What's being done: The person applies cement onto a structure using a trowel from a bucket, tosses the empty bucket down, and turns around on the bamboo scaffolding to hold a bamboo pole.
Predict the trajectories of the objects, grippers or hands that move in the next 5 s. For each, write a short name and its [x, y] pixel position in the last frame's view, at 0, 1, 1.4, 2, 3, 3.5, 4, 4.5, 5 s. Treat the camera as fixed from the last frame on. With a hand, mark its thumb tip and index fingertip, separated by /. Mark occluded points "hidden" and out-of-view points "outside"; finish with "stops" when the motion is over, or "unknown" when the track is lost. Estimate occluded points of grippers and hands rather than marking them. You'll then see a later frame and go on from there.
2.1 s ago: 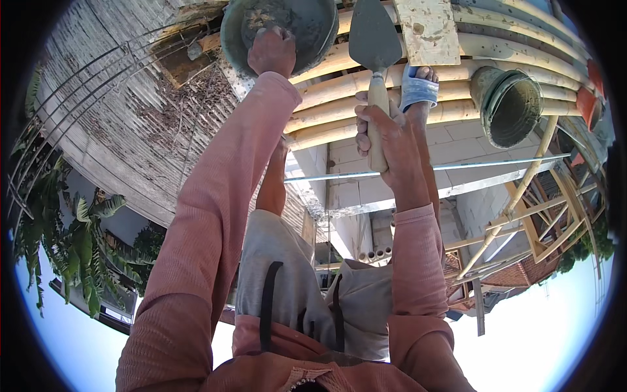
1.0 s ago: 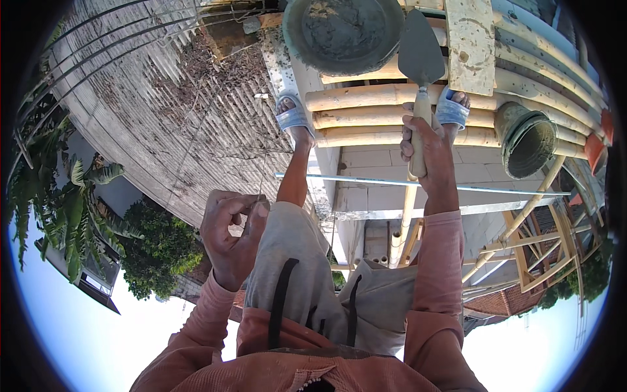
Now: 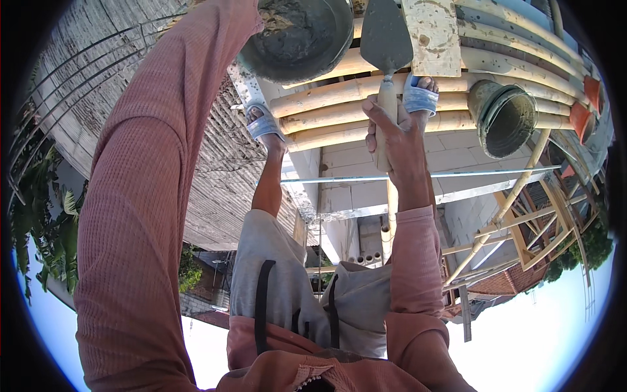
steel trowel with pale wooden handle: [387, 71] [365, 81] [324, 74] [347, 50] [338, 102] [327, 111] [209, 91] [224, 96] [333, 39]
dark green bucket of cement: [297, 35] [301, 80] [305, 90] [305, 88] [304, 86] [304, 82] [297, 92] [299, 88] [303, 83]
left hand: outside [272, 111]/[272, 112] [286, 128]/[286, 127] [281, 124]/[278, 111] [279, 122]/[271, 107] [280, 122]/[283, 114] [281, 120]/[282, 107] [282, 122]/[283, 109] [278, 120]/[269, 102]
right hand: [368, 100]/[368, 102] [380, 122]/[394, 110] [342, 87]/[343, 77] [364, 75]/[382, 62] [343, 110]/[362, 106] [338, 126]/[356, 127] [209, 83]/[219, 100] [231, 90]/[242, 100] [355, 57]/[359, 36]

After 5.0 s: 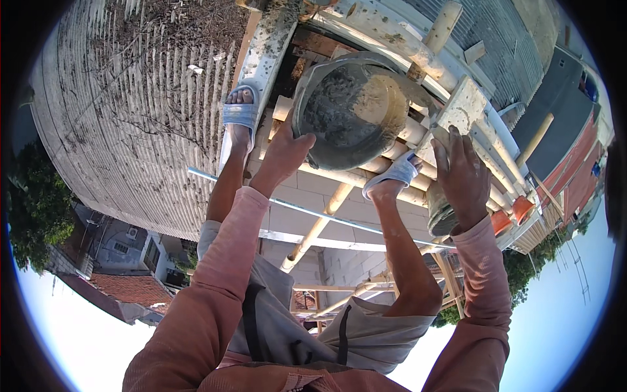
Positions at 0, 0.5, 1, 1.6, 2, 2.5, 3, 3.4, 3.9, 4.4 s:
steel trowel with pale wooden handle: [429, 113] [371, 126] [361, 148] [367, 169] [331, 144] [272, 30] [375, 110] [319, 51] [302, 101] [295, 103]
dark green bucket of cement: [351, 112] [354, 116] [351, 113] [344, 108] [353, 106] [318, 121] [292, 87] [266, 88] [258, 90] [244, 80]
left hand: [308, 133]/[299, 103] [313, 141]/[305, 95] [313, 141]/[301, 97] [306, 133]/[306, 116] [312, 133]/[310, 106] [309, 136]/[306, 115] [267, 128]/[252, 96] [240, 128]/[227, 102] [234, 131]/[230, 112] [224, 122]/[217, 98]
right hand: [437, 142]/[451, 130] [376, 144]/[391, 134] [368, 161]/[367, 164] [379, 197]/[376, 198] [345, 176]/[336, 184] [277, 12]/[267, 23] [387, 146]/[403, 130] [340, 60]/[353, 42] [310, 108]/[329, 98] [302, 113]/[319, 108]

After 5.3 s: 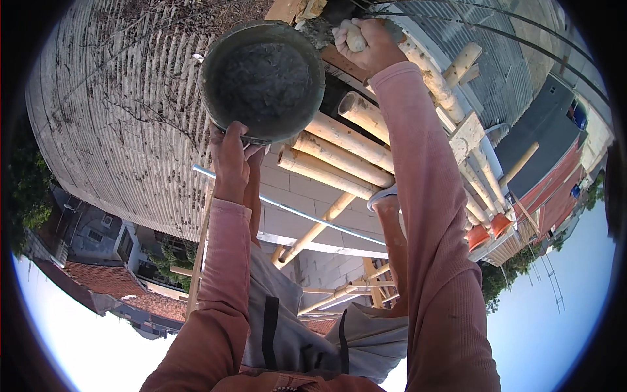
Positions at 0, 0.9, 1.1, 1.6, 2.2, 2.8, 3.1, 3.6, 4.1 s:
steel trowel with pale wooden handle: [348, 29] [343, 73] [330, 80] [326, 112] [321, 119] [351, 38] [354, 106] [320, 73] [302, 108]
dark green bucket of cement: [263, 82] [287, 94] [279, 96] [275, 96] [287, 83] [259, 87] [269, 90] [276, 95] [265, 95]
left hand: [244, 123]/[238, 110] [259, 126]/[249, 101] [254, 128]/[240, 101] [251, 135]/[244, 111] [266, 120]/[256, 94] [242, 122]/[229, 106] [253, 123]/[238, 104] [256, 121]/[242, 104] [242, 116]/[238, 112]
right hand: [348, 23]/[345, 26] [366, 99]/[366, 83] [360, 95]/[349, 75] [343, 122]/[338, 105] [344, 136]/[339, 123] [368, 34]/[351, 32] [375, 123]/[362, 120] [339, 90]/[337, 73] [311, 114]/[305, 102]

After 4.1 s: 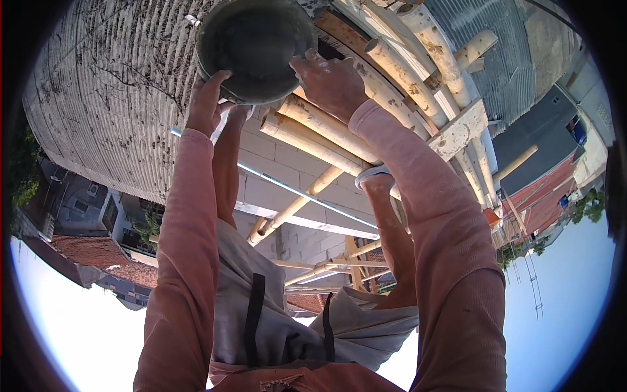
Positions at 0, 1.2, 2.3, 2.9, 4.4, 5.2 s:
steel trowel with pale wooden handle: [297, 65] [336, 95] [362, 64] outside [323, 31] [333, 14]
dark green bucket of cement: [257, 49] [300, 70] [268, 38] [272, 33] [236, 50] [246, 49]
left hand: [227, 69]/[225, 66] [262, 124]/[241, 85] [253, 84]/[248, 69] [255, 81]/[253, 67] [229, 89]/[234, 84] [240, 87]/[242, 82]
right hand: [307, 72]/[301, 58] [357, 103]/[353, 86] [378, 95]/[371, 85] [440, 10]/[414, 7] [326, 37]/[325, 36] [341, 19]/[333, 19]

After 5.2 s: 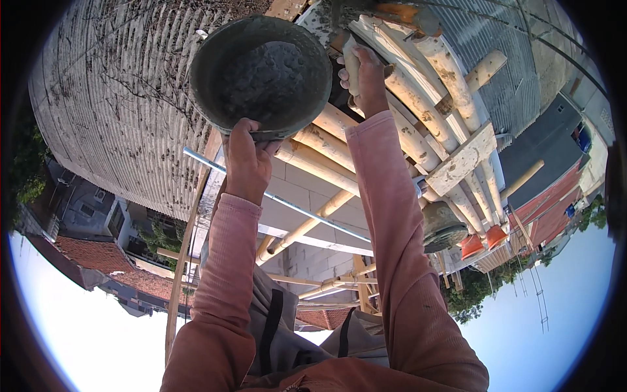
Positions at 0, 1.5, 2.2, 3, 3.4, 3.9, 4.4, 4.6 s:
steel trowel with pale wooden handle: [347, 41] [333, 88] [352, 112] [381, 67] [360, 84] [348, 76] [349, 83] [335, 92]
dark green bucket of cement: [261, 77] [293, 70] [282, 69] [285, 72] [287, 72] [290, 71] [303, 65] [304, 66]
left hand: [255, 118]/[257, 111] [260, 115]/[234, 78] [265, 113]/[255, 100] [269, 115]/[257, 97] [262, 116]/[248, 91] [260, 115]/[233, 80] [267, 110]/[238, 68] [267, 112]/[242, 73]
right hand: [355, 46]/[346, 46] [355, 94]/[354, 70] [380, 134]/[377, 121] [414, 93]/[391, 83] [376, 112]/[387, 94] [378, 105]/[374, 83] [373, 89]/[373, 63] [353, 106]/[352, 89]

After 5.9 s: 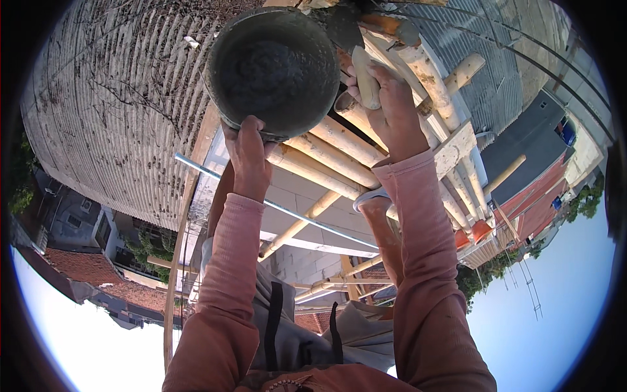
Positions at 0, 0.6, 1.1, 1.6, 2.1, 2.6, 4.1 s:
steel trowel with pale wooden handle: [357, 51] [340, 60] [350, 40] [330, 38] [322, 50] [355, 45] [320, 96]
dark green bucket of cement: [271, 73] [260, 76] [251, 81] [240, 76] [255, 77] [252, 80] [293, 72]
left hand: [260, 117]/[247, 103] [245, 120]/[246, 116] [241, 121]/[243, 116] [235, 121]/[232, 114] [245, 119]/[247, 114] [245, 119]/[246, 112] [262, 114]/[247, 85]
right hand: [372, 61]/[359, 58] [344, 67]/[342, 70] [357, 44]/[343, 45] [341, 41]/[327, 43] [336, 57]/[326, 65] [365, 51]/[359, 58] [340, 110]/[338, 94]

